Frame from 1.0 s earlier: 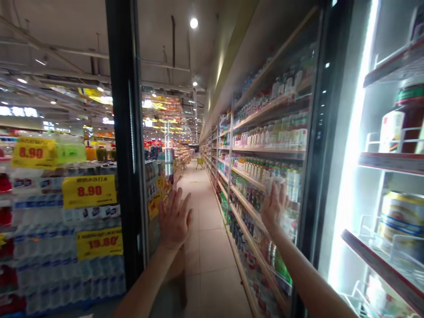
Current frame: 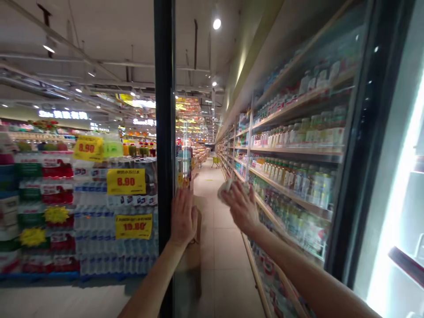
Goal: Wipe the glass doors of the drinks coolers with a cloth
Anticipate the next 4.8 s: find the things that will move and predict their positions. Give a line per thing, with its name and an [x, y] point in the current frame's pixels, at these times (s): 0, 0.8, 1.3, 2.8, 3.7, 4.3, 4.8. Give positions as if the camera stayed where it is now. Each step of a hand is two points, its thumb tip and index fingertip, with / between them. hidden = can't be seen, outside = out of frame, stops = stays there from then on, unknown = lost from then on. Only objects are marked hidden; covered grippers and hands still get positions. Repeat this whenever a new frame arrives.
whitish cleaning cloth: [231, 192] [245, 139] [309, 148] [322, 133] [253, 145] [260, 146] [253, 154]
left hand: [194, 208]/[193, 193] [203, 180]/[201, 164] [209, 174]/[209, 157] [228, 160]/[227, 143] [226, 160]/[225, 143] [222, 159]/[222, 143] [210, 154]/[207, 138]
right hand: [234, 205]/[225, 194] [242, 161]/[235, 146] [294, 156]/[300, 141] [307, 136]/[311, 122] [256, 156]/[249, 143] [261, 160]/[257, 146] [257, 168]/[250, 156]

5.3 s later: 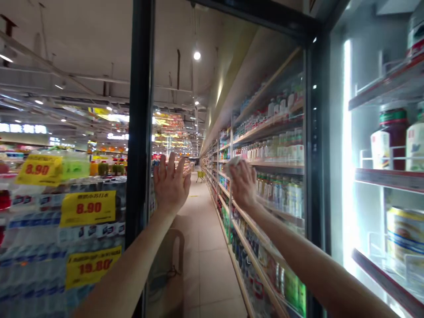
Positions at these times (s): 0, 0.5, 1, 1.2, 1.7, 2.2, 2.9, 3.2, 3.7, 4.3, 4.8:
whitish cleaning cloth: [236, 167] [257, 167] [274, 170] [231, 182] [241, 182] [249, 181] [228, 173] [233, 181] [226, 178] [233, 171] [226, 182]
left hand: [189, 175]/[185, 158] [189, 176]/[186, 159] [189, 176]/[184, 159] [188, 177]/[185, 161] [194, 182]/[195, 166] [194, 183]/[194, 167] [214, 186]/[219, 170] [229, 191]/[228, 175] [233, 187]/[235, 175] [231, 177]/[233, 163] [226, 191]/[231, 177]
right hand: [237, 181]/[233, 168] [253, 179]/[255, 165] [265, 179]/[269, 165] [237, 194]/[230, 182] [244, 195]/[239, 182] [247, 195]/[245, 180] [234, 185]/[236, 166] [248, 182]/[250, 162] [247, 177]/[249, 161] [245, 182]/[246, 166] [244, 182]/[245, 167]

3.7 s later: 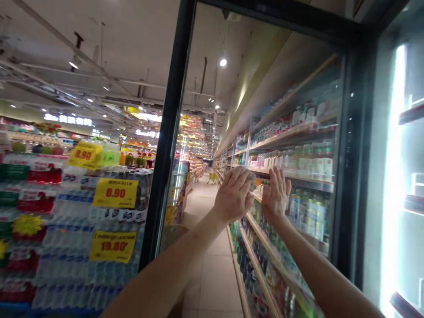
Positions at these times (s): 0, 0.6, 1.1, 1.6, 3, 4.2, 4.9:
whitish cleaning cloth: [244, 183] [252, 177] [243, 187] [237, 197] [211, 193] [264, 201] [224, 163]
left hand: [251, 193]/[253, 182] [249, 183]/[253, 169] [242, 196]/[248, 183] [235, 206]/[241, 193] [213, 205]/[219, 191] [265, 210]/[274, 198] [236, 179]/[239, 164]
right hand: [266, 186]/[270, 169] [263, 190]/[265, 174] [261, 190]/[264, 175] [262, 190]/[264, 175] [261, 190]/[263, 176] [282, 197]/[286, 182] [280, 197]/[285, 182]

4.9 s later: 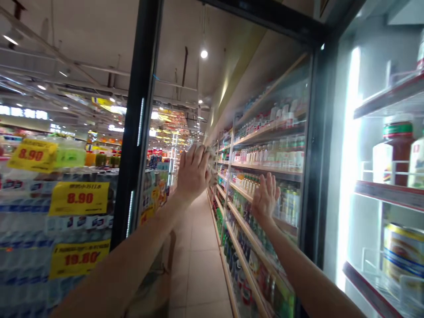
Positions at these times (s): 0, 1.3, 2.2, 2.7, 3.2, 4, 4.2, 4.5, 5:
whitish cleaning cloth: [201, 158] [174, 213] [209, 203] [224, 186] [229, 200] [232, 184] [242, 191] [224, 186] [281, 180]
left hand: [213, 174]/[216, 160] [175, 227]/[184, 212] [206, 211]/[216, 200] [224, 196]/[234, 183] [228, 209]/[239, 199] [231, 187]/[240, 176] [236, 200]/[246, 185] [213, 200]/[211, 175] [208, 198]/[207, 175]
right hand: [257, 190]/[262, 175] [257, 189]/[263, 176] [258, 190]/[263, 176] [260, 191]/[263, 177] [260, 191]/[263, 177] [262, 192]/[263, 177] [249, 196]/[251, 179] [219, 195]/[216, 178] [277, 182]/[287, 169]

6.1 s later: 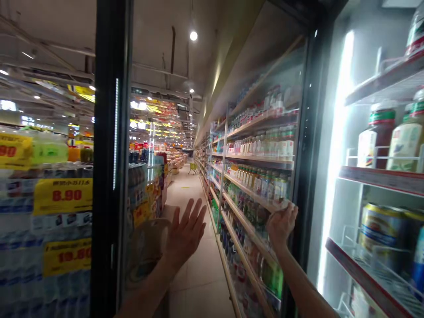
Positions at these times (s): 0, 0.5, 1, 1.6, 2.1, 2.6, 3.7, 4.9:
whitish cleaning cloth: [282, 211] [273, 219] [270, 231] [264, 236] [250, 230] [240, 223] [262, 210] [274, 193]
right hand: [273, 211]/[284, 199] [265, 221]/[271, 207] [261, 235]/[265, 220] [255, 241]/[255, 225] [247, 239]/[245, 224] [238, 234]/[234, 221] [257, 217]/[256, 203] [267, 197]/[271, 182]

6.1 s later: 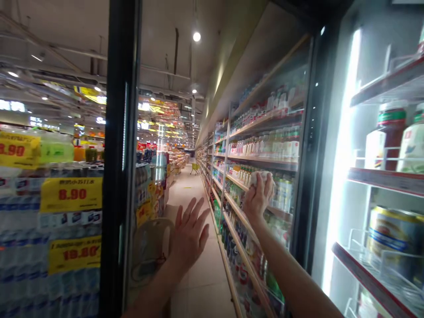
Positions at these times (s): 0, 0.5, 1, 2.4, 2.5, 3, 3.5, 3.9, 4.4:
whitish cleaning cloth: [260, 182] [260, 179] [290, 183] [240, 184] [225, 193] [217, 201] [241, 200] [275, 201] [266, 204]
right hand: [256, 187]/[260, 173] [253, 186]/[257, 172] [286, 186]/[290, 176] [236, 194]/[235, 179] [226, 204]/[218, 193] [220, 213]/[211, 200] [236, 211]/[234, 196] [268, 205]/[275, 191] [256, 210]/[261, 195]

